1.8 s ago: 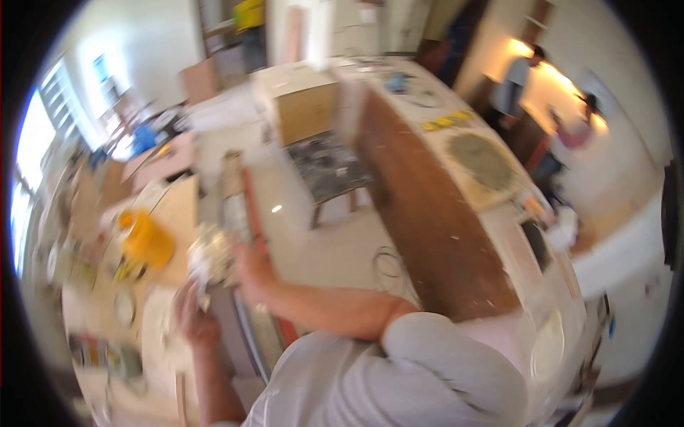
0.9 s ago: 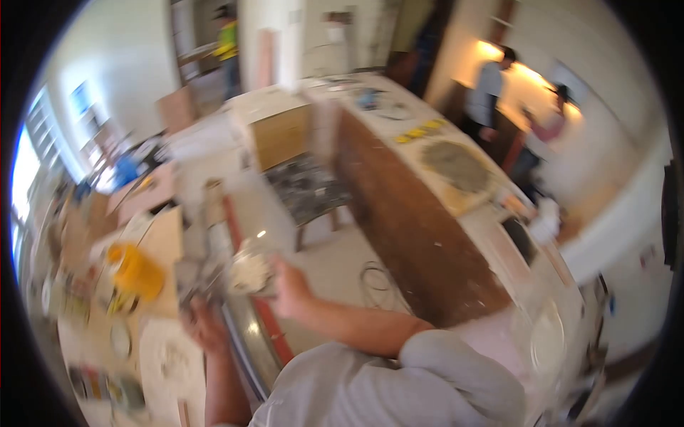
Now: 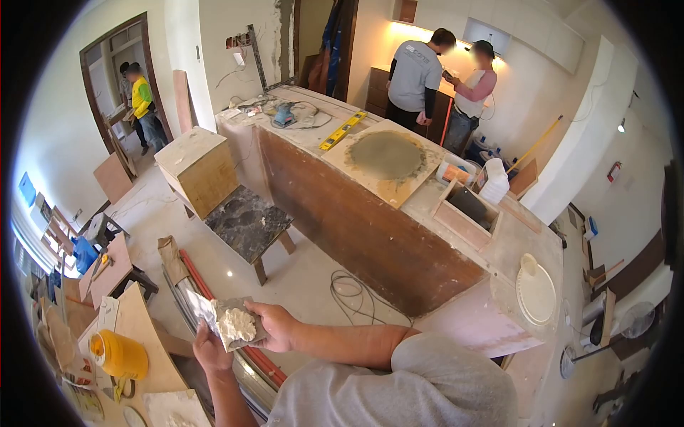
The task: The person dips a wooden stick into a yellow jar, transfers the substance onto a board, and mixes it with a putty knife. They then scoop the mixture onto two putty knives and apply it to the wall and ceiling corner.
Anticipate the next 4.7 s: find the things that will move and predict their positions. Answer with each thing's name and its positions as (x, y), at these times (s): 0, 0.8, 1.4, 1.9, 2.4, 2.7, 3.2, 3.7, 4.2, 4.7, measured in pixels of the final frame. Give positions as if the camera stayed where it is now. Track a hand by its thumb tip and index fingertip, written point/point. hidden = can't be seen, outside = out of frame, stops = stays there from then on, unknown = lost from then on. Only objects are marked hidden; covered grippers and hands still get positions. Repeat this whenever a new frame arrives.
wide metal putty knife: (205, 312) (240, 316) (254, 292) (251, 297) (239, 264) (245, 253) (271, 222) (206, 215) (208, 150) (209, 150)
metal putty knife with a lump of putty: (238, 323) (265, 297) (266, 260) (259, 280) (279, 280) (283, 256) (286, 223) (238, 173) (228, 158) (233, 144)
left hand: (201, 321)/(208, 307) (227, 317)/(233, 303) (240, 298)/(247, 292) (240, 299)/(246, 294) (227, 270)/(230, 261) (244, 256)/(245, 249) (266, 242)/(268, 222) (201, 219)/(201, 220) (202, 156)/(205, 155) (200, 144)/(206, 147)
right hand: (248, 300)/(235, 307) (272, 274)/(261, 281) (282, 267)/(270, 264) (274, 291)/(259, 277) (296, 284)/(285, 276) (298, 242)/(285, 243) (295, 207)/(280, 212) (249, 160)/(241, 165) (239, 148)/(232, 151) (240, 135)/(233, 139)

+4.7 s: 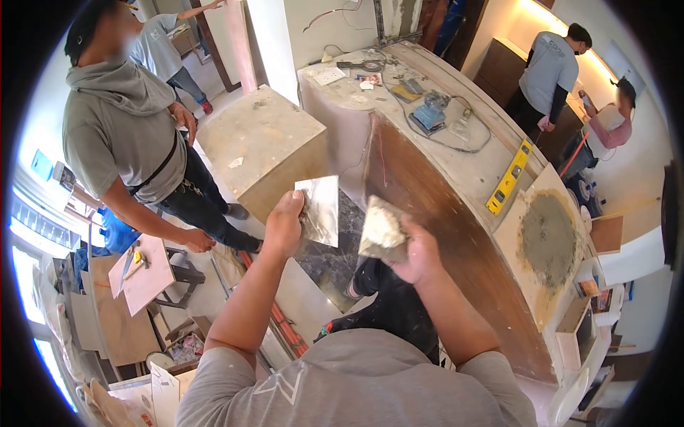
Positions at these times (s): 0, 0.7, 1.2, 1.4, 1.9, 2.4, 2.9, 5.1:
wide metal putty knife: (317, 210) (354, 83) (304, 123) (321, 31) outside outside outside outside
metal putty knife with a lump of putty: (386, 231) (410, 63) (443, 24) (406, 10) outside outside (525, 0) outside
left hand: (297, 194)/(308, 197) (355, 63)/(349, 76) (277, 114)/(283, 127) (298, 29)/(303, 33) outside unknown
right hand: (405, 215)/(382, 210) (428, 53)/(406, 56) (462, 16)/(439, 20) (430, 3)/(408, 12) outside outside outside/(538, 7) outside

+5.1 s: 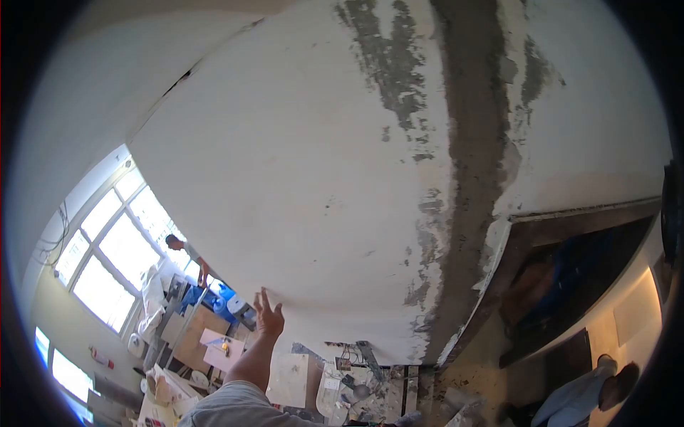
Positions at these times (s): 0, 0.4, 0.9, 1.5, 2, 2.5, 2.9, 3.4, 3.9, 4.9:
wide metal putty knife: (457, 399) (450, 400) (445, 388) (460, 393) (478, 402) (407, 384) (353, 370) (328, 344) (265, 354) (251, 345)
metal putty knife with a lump of putty: (466, 416) (444, 424) (440, 408) (453, 417) outside (421, 412) (369, 400) (335, 375) (296, 375) (290, 316)
left hand: (283, 306)/(260, 289) (292, 251)/(259, 235) (293, 257)/(260, 242) (292, 255)/(259, 240) (307, 269)/(278, 256) (390, 417)/(401, 410) (351, 404)/(356, 400) (307, 369)/(321, 365) (250, 365)/(263, 360) (245, 345)/(244, 336)
right hand: outside/(472, 426) (471, 414)/(455, 413) (469, 395)/(448, 396) (480, 408)/(464, 407) (498, 422)/(477, 420) (447, 402)/(432, 398) (393, 382)/(379, 386) (355, 350)/(343, 360) (305, 349)/(299, 358) (296, 290)/(284, 306)

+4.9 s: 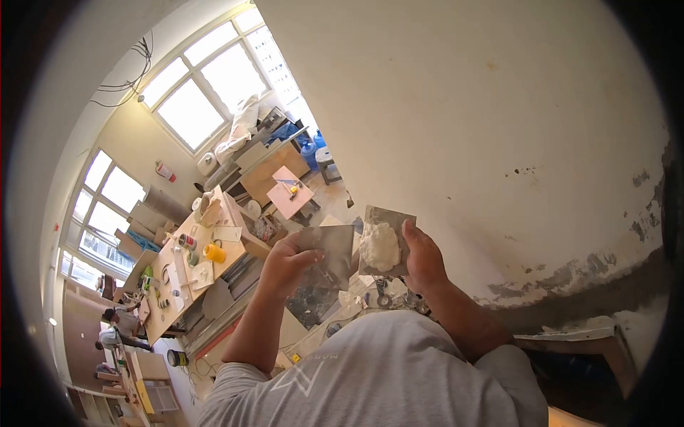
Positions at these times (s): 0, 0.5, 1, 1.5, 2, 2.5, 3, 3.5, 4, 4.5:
wide metal putty knife: (325, 254) (320, 178) hidden hidden hidden hidden hidden (351, 250) (363, 260) outside
metal putty knife with a lump of putty: (385, 242) (375, 257) (397, 259) (403, 259) (414, 258) (419, 256) (421, 257) (419, 251) (402, 257) (390, 263)
left hand: (318, 252)/(322, 239) (296, 185)/(293, 175) unknown
right hand: (410, 220)/(385, 225) (396, 233)/(383, 242) (417, 238)/(396, 241) (424, 238)/(402, 240) (434, 238)/(413, 239) (440, 236)/(418, 237) (442, 236)/(420, 237) (442, 235)/(425, 238) (419, 241)/(403, 247) (408, 243)/(392, 246)

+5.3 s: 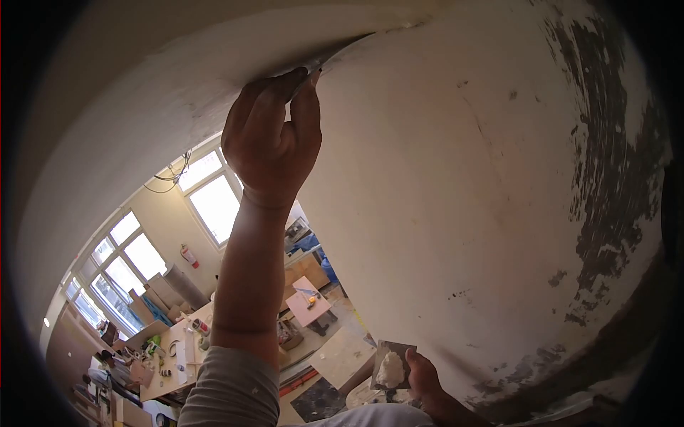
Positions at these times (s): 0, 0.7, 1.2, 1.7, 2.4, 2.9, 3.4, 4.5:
wide metal putty knife: (327, 56) (364, 57) (243, 142) (359, 358) (350, 368) (296, 264) (315, 92) (324, 88)
metal putty knife with a lump of putty: (393, 366) (398, 365) (400, 366) (382, 359) (385, 359) (377, 366) (392, 365) (396, 363)
left hand: (307, 79)/(301, 75) (319, 90)/(325, 72) (228, 176)/(221, 173) (350, 345)/(361, 350) (345, 367)/(342, 363) (283, 279)/(285, 276) (298, 111)/(301, 108) (300, 110)/(300, 105)
right hand: (410, 349)/(395, 351) (415, 349)/(399, 349) (420, 350)/(403, 349) (401, 341)/(383, 344) (400, 346)/(387, 346) (394, 354)/(384, 357) (407, 354)/(396, 354) (413, 351)/(402, 350)

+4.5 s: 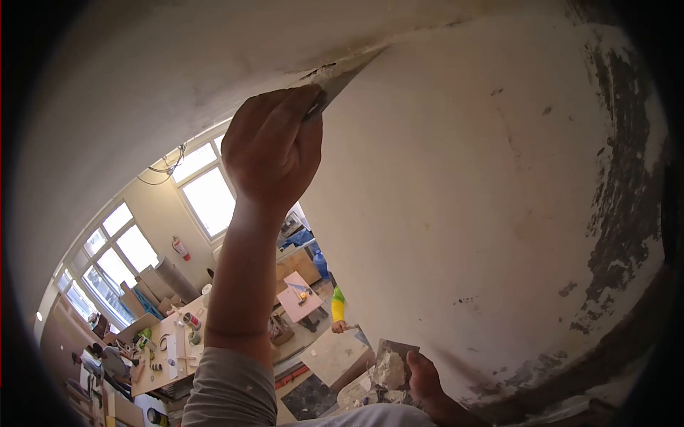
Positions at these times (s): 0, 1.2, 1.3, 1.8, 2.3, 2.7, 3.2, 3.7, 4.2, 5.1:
wide metal putty knife: (340, 78) (274, 84) (232, 135) (339, 375) (300, 373) (325, 380) (304, 154) (359, 47) (264, 115) (297, 80)
metal putty knife with a lump of putty: (393, 365) (399, 368) (398, 369) (358, 382) (360, 381) (361, 382) (371, 379) (391, 368) (404, 368) (406, 371)
left hand: (311, 100)/(313, 94) (253, 113)/(247, 111) (229, 154)/(218, 149) (325, 356)/(338, 360) (292, 372)/(299, 367) (317, 380)/(314, 371) (276, 178)/(277, 168) (324, 70)/(325, 61) (258, 131)/(251, 126) (275, 117)/(267, 105)
right hand: (411, 353)/(399, 352) (420, 354)/(405, 354) (419, 355)/(406, 356) (375, 368)/(359, 365) (383, 374)/(371, 369) (374, 376)/(369, 373) (386, 367)/(377, 368) (406, 355)/(394, 357) (417, 353)/(407, 354) (421, 357)/(410, 358)

